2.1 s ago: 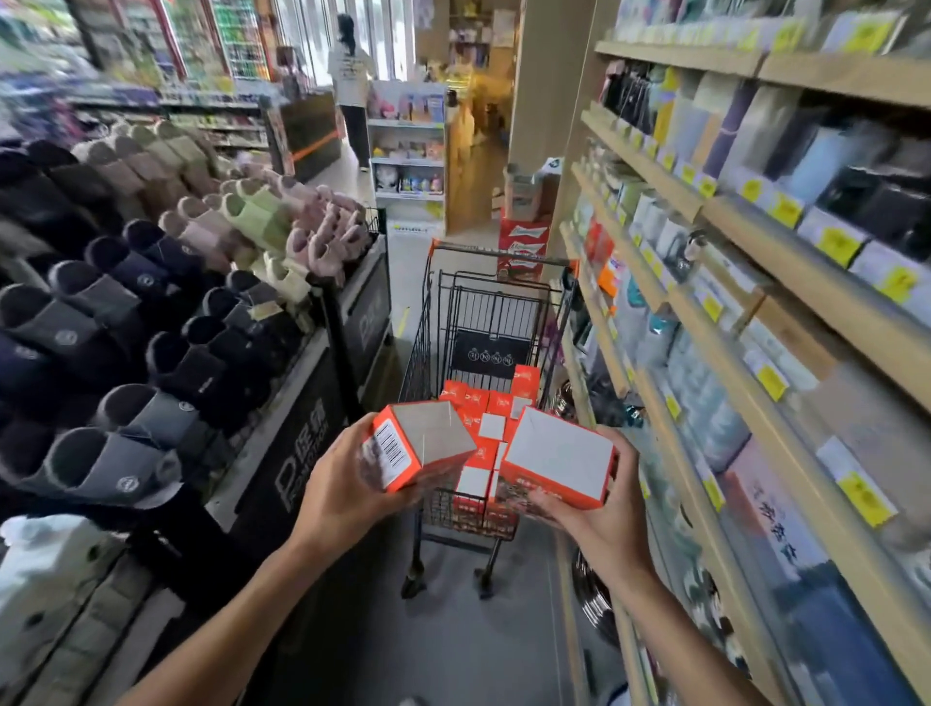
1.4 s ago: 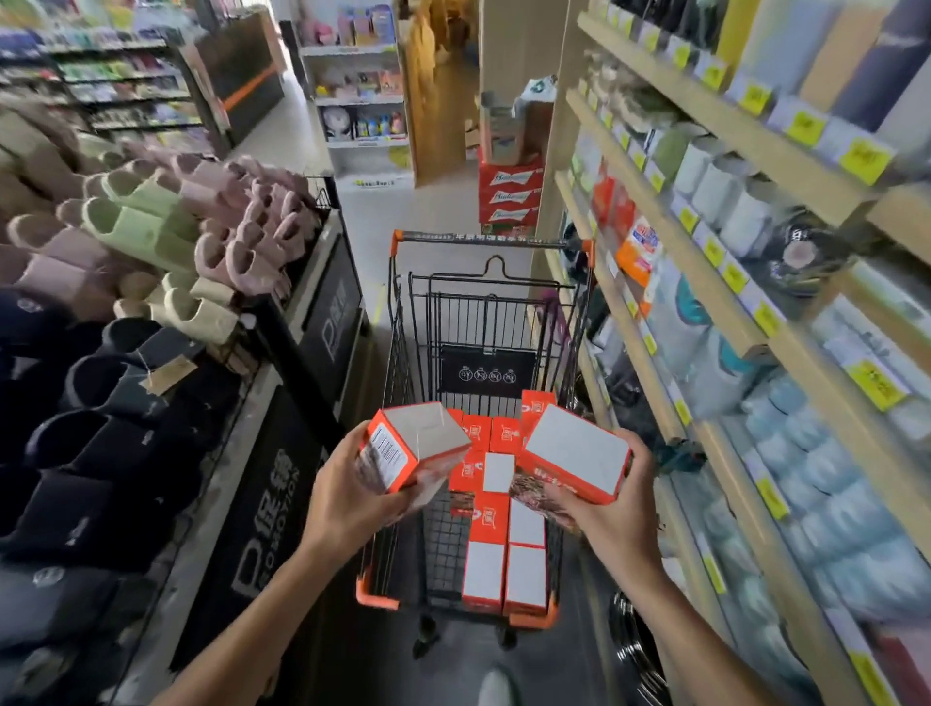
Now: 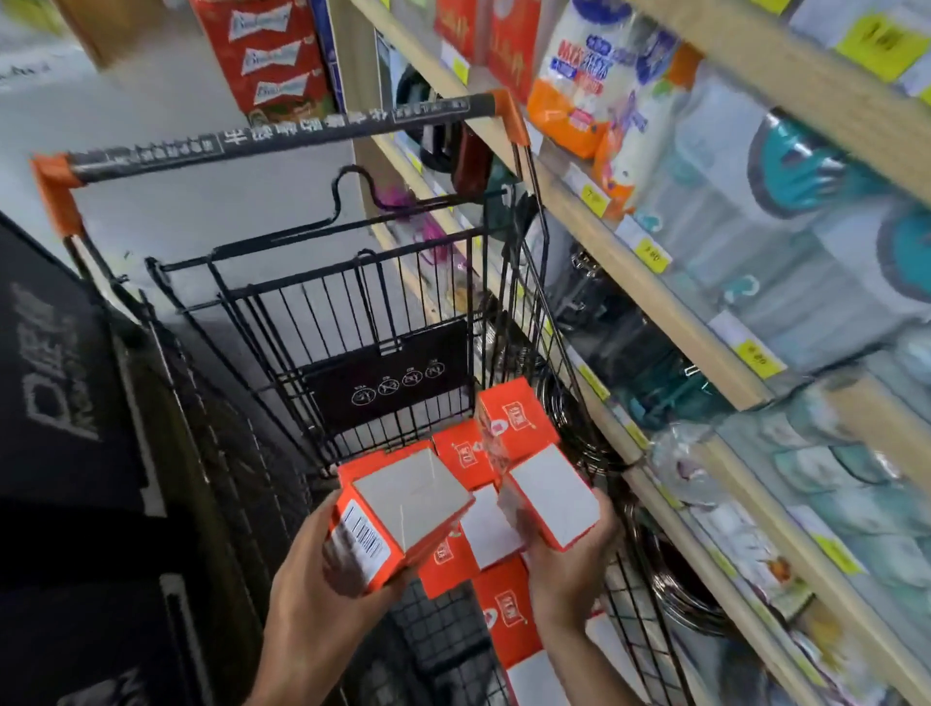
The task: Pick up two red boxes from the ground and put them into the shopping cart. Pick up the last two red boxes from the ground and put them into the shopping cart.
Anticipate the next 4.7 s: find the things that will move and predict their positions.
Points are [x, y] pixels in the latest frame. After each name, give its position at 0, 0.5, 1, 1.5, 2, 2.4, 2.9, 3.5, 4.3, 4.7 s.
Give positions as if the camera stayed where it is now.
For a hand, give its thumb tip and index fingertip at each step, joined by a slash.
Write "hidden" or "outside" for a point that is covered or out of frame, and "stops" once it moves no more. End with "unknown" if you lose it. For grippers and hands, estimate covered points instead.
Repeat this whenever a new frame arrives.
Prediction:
red box with white end and barcode: [399, 514] [392, 531] [412, 429] [463, 446] [459, 432] [464, 440] [464, 440] [464, 440] hidden hidden
left hand: [419, 589]/[356, 493] [432, 567]/[374, 497] [457, 467]/[401, 431] [484, 463]/[458, 454] [484, 451]/[452, 430] [507, 445]/[460, 370] unknown
right hand: [515, 511]/[590, 490] [508, 542]/[601, 507] [562, 532]/[646, 477] [593, 532]/[647, 475] [591, 533]/[630, 466] [648, 454]/[653, 357] outside unknown

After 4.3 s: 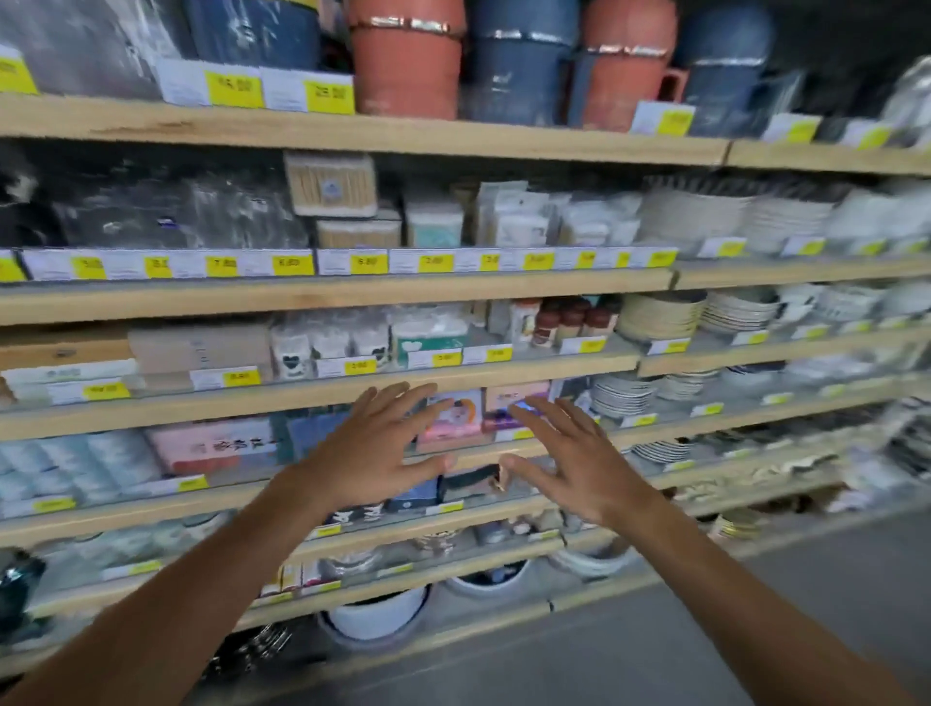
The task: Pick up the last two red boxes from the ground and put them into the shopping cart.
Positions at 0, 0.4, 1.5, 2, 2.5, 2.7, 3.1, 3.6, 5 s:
left hand: [454, 456]/[458, 395] [685, 445]/[689, 406] outside outside outside outside outside outside outside
right hand: [524, 460]/[518, 405] [735, 480]/[748, 443] outside outside outside outside outside outside outside

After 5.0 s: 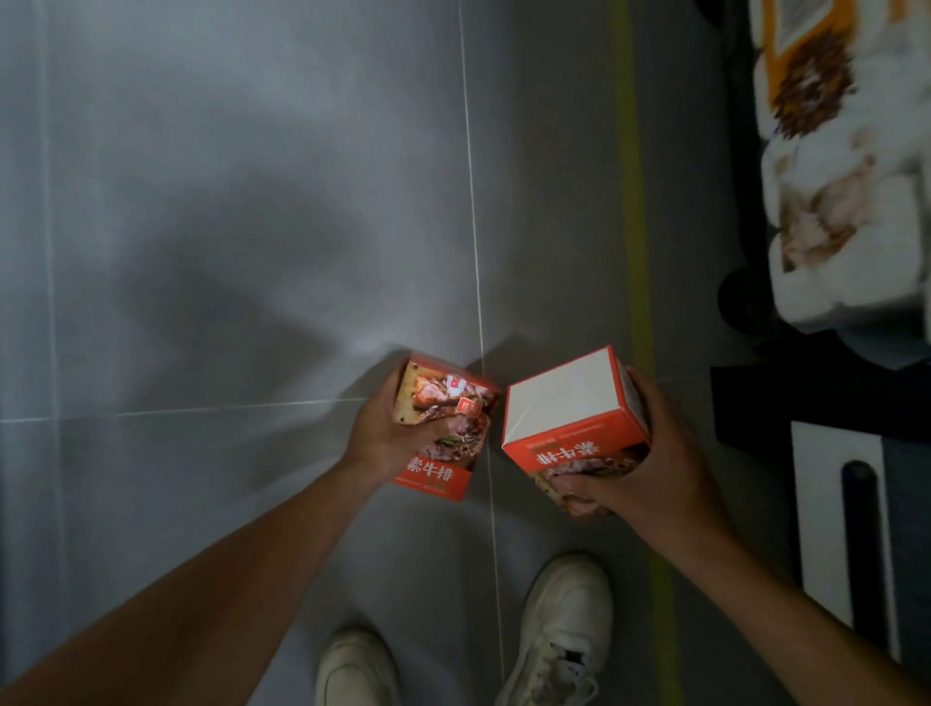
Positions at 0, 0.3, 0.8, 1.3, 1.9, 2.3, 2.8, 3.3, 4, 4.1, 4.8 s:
red snack box with red logo top: [442, 426] [392, 432] hidden hidden hidden hidden hidden hidden hidden hidden hidden
red snack box with white end: [575, 425] [629, 441] hidden hidden hidden hidden hidden hidden hidden hidden hidden
left hand: [459, 433]/[422, 377] [412, 468]/[346, 369] unknown
right hand: [557, 488]/[622, 370] [599, 556]/[710, 347] unknown

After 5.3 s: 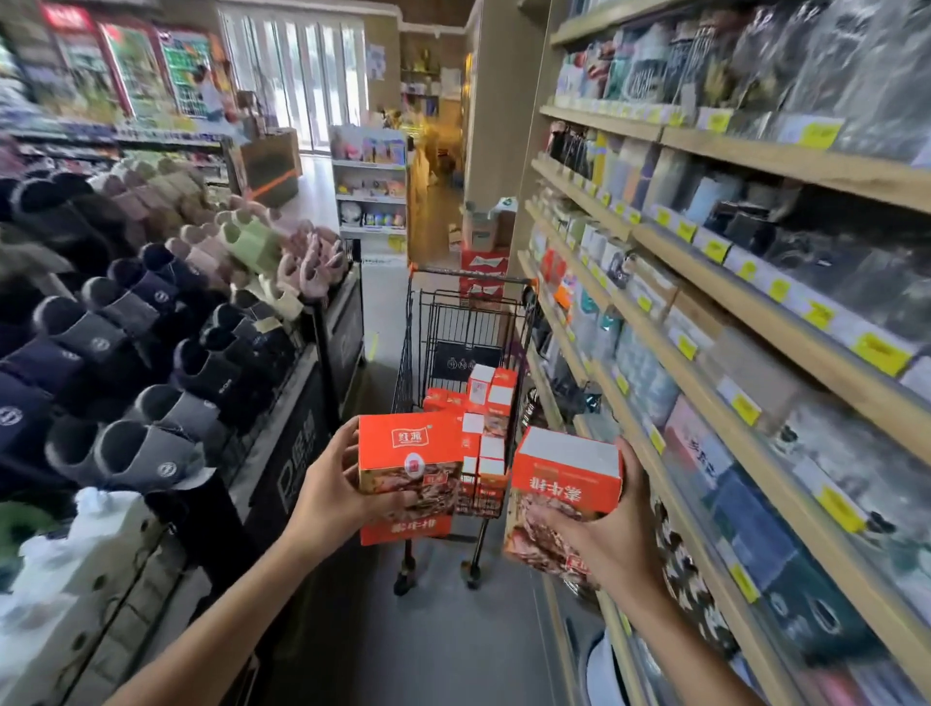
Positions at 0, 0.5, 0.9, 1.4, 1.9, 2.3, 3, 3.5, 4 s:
red snack box with red logo top: [409, 473] [443, 364] [438, 332] [415, 324] [418, 341] [429, 344] [428, 353] [427, 378] [430, 406]
red snack box with white end: [563, 499] [531, 372] [511, 341] [469, 341] [460, 361] [474, 374] stops
left hand: [415, 502]/[377, 422] [451, 372]/[420, 334] [445, 337]/[419, 313] [419, 333]/[402, 312] [421, 349]/[407, 327] [433, 348]/[418, 335] [436, 357]/[414, 346] [436, 388]/[414, 374] [442, 413]/[418, 409]
right hand: [532, 513]/[610, 433] [517, 368]/[552, 341] [499, 337]/[528, 323] [462, 337]/[495, 337] [454, 359]/[482, 358] [461, 374]/[488, 380] [468, 383]/[489, 385] [477, 376]/[491, 370] [477, 378]/[490, 371]

